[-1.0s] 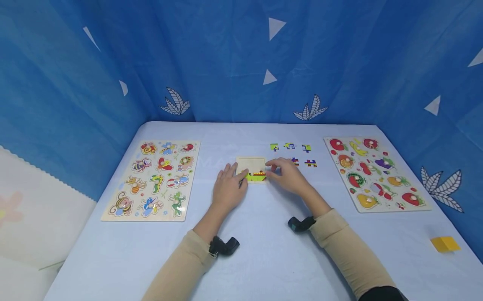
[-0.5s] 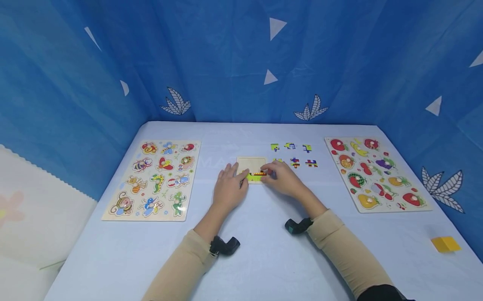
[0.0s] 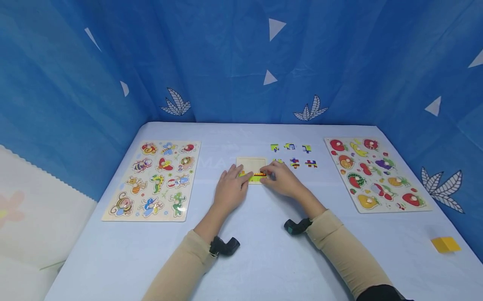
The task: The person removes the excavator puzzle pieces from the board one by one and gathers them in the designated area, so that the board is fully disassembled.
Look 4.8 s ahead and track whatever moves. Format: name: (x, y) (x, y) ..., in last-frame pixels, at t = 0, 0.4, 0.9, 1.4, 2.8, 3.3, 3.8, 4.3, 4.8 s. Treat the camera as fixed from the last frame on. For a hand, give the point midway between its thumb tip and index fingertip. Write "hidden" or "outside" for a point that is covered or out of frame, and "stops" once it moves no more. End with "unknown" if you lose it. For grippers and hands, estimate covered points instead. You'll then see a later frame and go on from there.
red and yellow puzzle piece: (261, 176) (261, 176) (263, 174) (279, 174) (320, 179) stops
left hand: (250, 177) (250, 177) (249, 177) (249, 177) (249, 177) (249, 177) (240, 172) stops
right hand: (259, 177) (260, 176) (260, 174) (276, 174) (319, 179) (317, 180) (305, 171) (289, 167) (268, 169)

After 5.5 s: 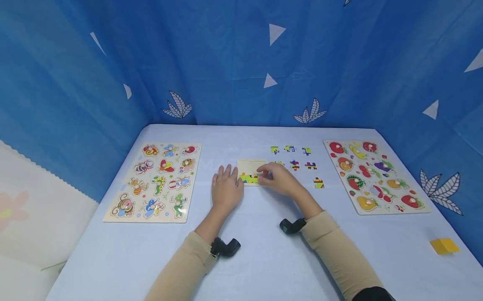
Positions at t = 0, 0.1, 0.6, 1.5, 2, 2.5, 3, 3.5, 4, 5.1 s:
green puzzle piece with dark marks: (253, 179) (253, 179) (254, 179) (274, 177) (293, 178) (297, 179) (297, 180) hidden hidden (299, 180)
right hand: (257, 177) (256, 178) (254, 180) (277, 175) (297, 176) (302, 179) (298, 177) (278, 173) (264, 175) (243, 177)

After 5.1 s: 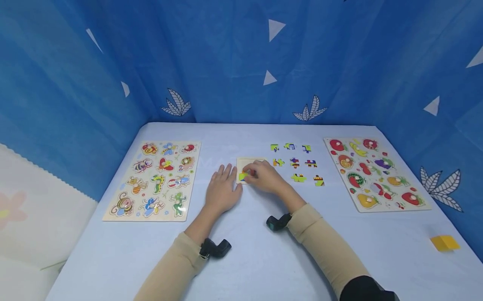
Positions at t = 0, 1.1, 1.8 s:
lime green corner puzzle piece: (243, 176) (270, 172) hidden
right hand: (243, 176) (271, 171) unknown

